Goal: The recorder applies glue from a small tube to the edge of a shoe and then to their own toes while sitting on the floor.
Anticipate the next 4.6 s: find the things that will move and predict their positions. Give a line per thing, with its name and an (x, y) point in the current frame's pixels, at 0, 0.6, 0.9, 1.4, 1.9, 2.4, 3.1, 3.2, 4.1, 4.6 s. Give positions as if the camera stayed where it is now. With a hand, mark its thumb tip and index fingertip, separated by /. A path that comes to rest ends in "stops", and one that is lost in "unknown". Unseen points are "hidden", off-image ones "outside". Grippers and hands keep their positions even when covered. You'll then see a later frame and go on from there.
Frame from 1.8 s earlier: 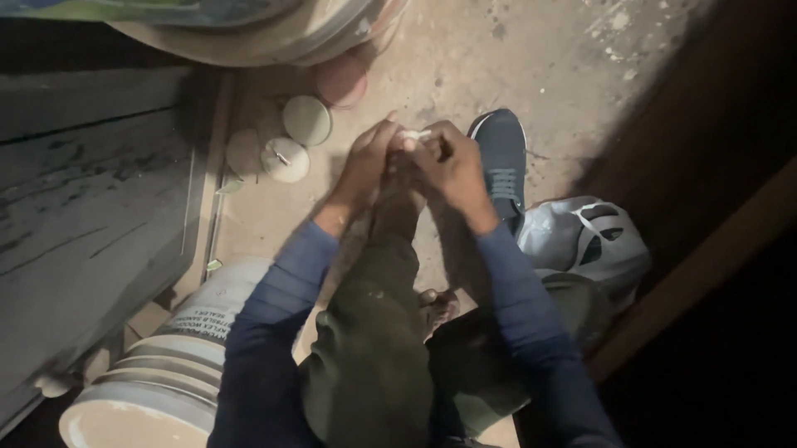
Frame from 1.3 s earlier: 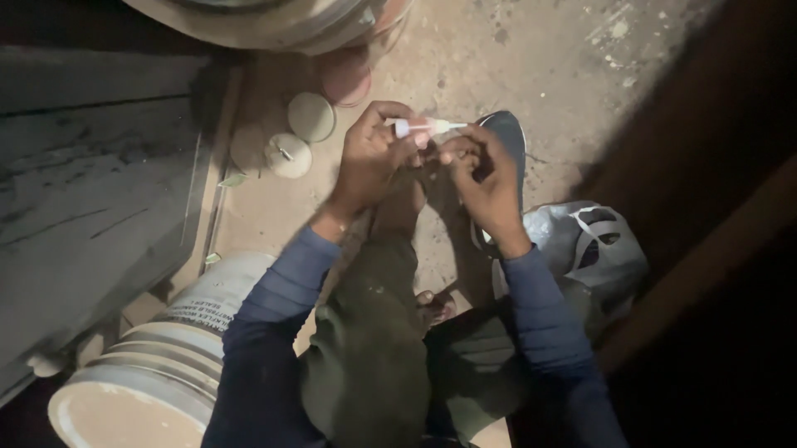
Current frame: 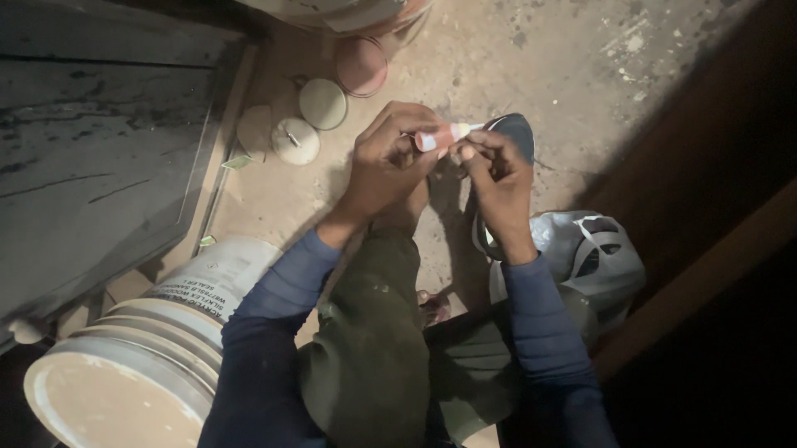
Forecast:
small glue bottle with white nozzle: (443, 136) (416, 131) (411, 127) (423, 116) (430, 119) (427, 119) (429, 119) (429, 120) (435, 117) (435, 118)
left hand: (442, 148)/(438, 124) (422, 132)/(423, 109) (417, 127)/(417, 104) (412, 130)/(411, 104) (410, 117)/(430, 121) (404, 110)/(430, 123) (405, 111)/(431, 121) (405, 111)/(430, 121) (413, 115)/(432, 115) (412, 118)/(429, 117)
right hand: (468, 152)/(473, 136) (446, 167)/(447, 155) (444, 175)/(441, 161) (447, 168)/(445, 155) (450, 167)/(447, 156) (448, 169)/(445, 157) (450, 173)/(445, 159) (450, 172)/(443, 159) (444, 170)/(443, 160) (442, 170)/(441, 161)

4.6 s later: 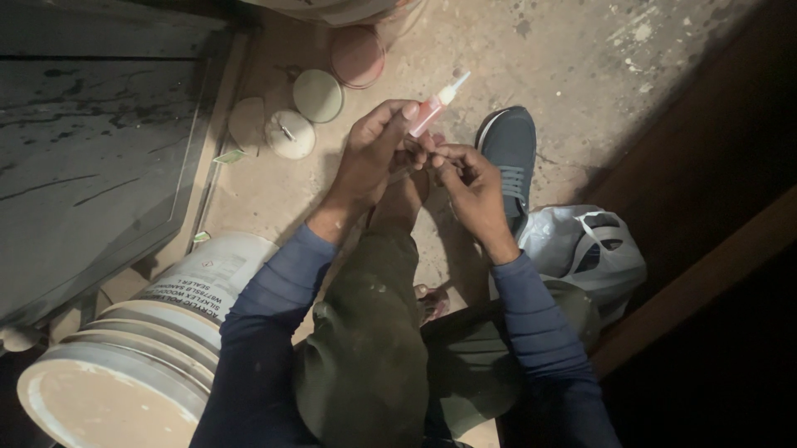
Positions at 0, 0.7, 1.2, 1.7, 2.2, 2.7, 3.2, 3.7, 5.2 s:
small glue bottle with white nozzle: (431, 111) (435, 113) (415, 109) (388, 79) (399, 90) (440, 124) (430, 124) (407, 127) (408, 116)
left hand: (407, 111)/(425, 110) (419, 123)/(427, 108) (407, 124)/(416, 107) (374, 76)/(381, 81) (391, 78)/(393, 87) (419, 111)/(438, 142) (418, 175)/(411, 127) (391, 126)/(405, 121) (410, 134)/(411, 134)
right hand: (439, 164)/(438, 154) (438, 165)/(436, 155) (437, 169)/(433, 162) (443, 160)/(440, 152) (439, 151)/(437, 135) (430, 129)/(410, 113) (397, 147)/(397, 133) (391, 132)/(377, 117) (409, 156)/(408, 145)

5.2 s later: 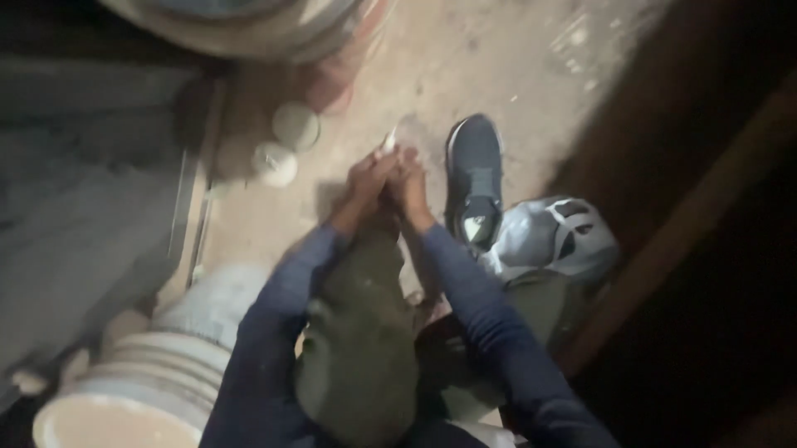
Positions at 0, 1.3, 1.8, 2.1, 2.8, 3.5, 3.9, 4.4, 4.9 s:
small glue bottle with white nozzle: (387, 148) (387, 158) (390, 157) (391, 157) (395, 130) (403, 104) (401, 112) (399, 127) (403, 124)
left hand: (390, 165)/(392, 164) (385, 162)/(392, 165) (388, 161)/(393, 165) (390, 157)/(395, 156) (409, 124)/(398, 110) (418, 103)/(408, 92) (417, 111)/(406, 99) (412, 124)/(405, 111) (410, 120)/(407, 111)
right hand: (393, 184)/(391, 174) (382, 170)/(384, 168) (388, 174)/(386, 171) (384, 179)/(385, 173) (387, 180)/(388, 169) (388, 176)/(390, 167) (390, 180)/(391, 169) stops

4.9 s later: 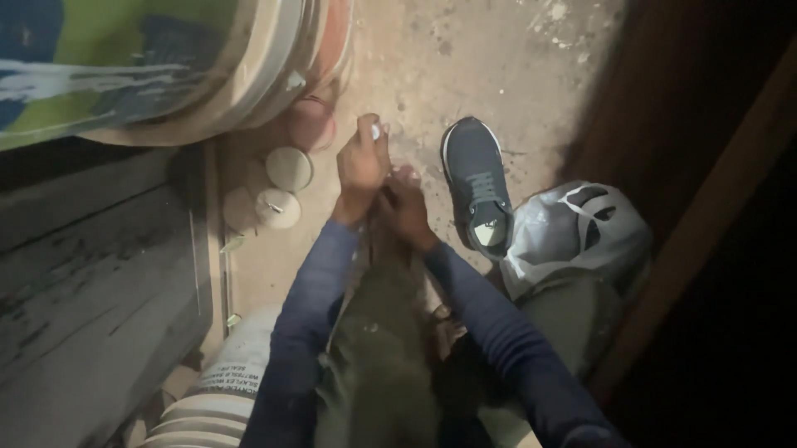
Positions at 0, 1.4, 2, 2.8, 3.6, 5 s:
small glue bottle with white nozzle: (376, 131) (348, 126) (377, 144) (364, 132) (365, 117) (365, 117)
left hand: (383, 124)/(376, 117) (337, 117)/(351, 131) (388, 136)/(373, 124) (389, 132)/(379, 139) (381, 124)/(356, 98) (384, 125)/(357, 90)
right hand: (380, 191)/(380, 179) (372, 196)/(374, 189) (375, 199)/(383, 195) (378, 207)/(384, 205) (373, 198)/(376, 190) (377, 199)/(377, 190)

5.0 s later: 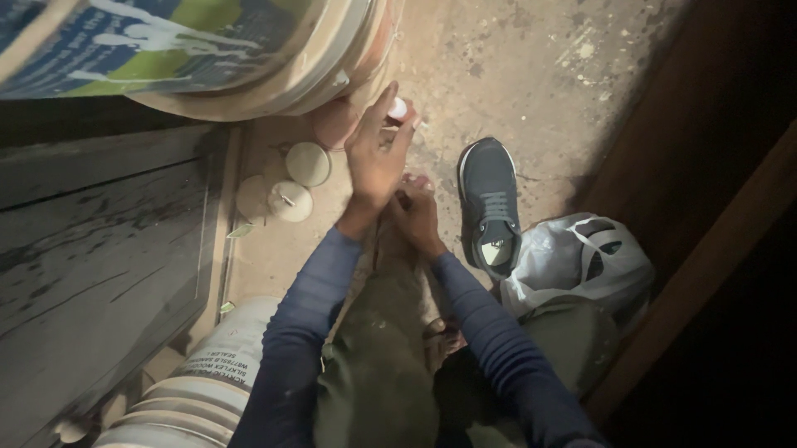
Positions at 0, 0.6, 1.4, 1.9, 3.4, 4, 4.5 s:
small glue bottle with white nozzle: (398, 111) (415, 119) (397, 137) (400, 140) (385, 135) stops
left hand: (416, 122)/(395, 84) (412, 120)/(408, 100) (411, 138)/(403, 127) (411, 140)/(410, 125) (383, 116)/(388, 134) (366, 113)/(379, 141) (378, 123)/(387, 139)

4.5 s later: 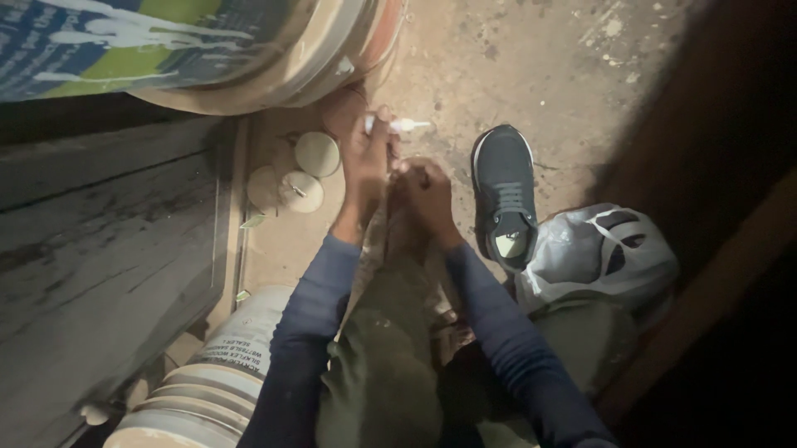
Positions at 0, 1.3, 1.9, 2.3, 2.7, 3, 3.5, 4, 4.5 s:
small glue bottle with white nozzle: (389, 124) (406, 196) (421, 171) (420, 177) (413, 197) (413, 188) (414, 174) (419, 182) (410, 191)
left hand: (379, 112)/(389, 127) (427, 193)/(424, 161) (425, 173)/(422, 162) (416, 166)/(418, 167) (425, 197)/(422, 160) (417, 214)/(422, 176) (419, 176)/(413, 159) (420, 176)/(413, 166) (419, 191)/(412, 176)
right hand: (401, 172)/(400, 169) (409, 183)/(420, 191) (418, 156)/(429, 178) (417, 158)/(425, 180) (409, 184)/(418, 198) (401, 195)/(413, 207) (408, 159)/(416, 172) (413, 169)/(419, 187) (409, 181)/(414, 188)

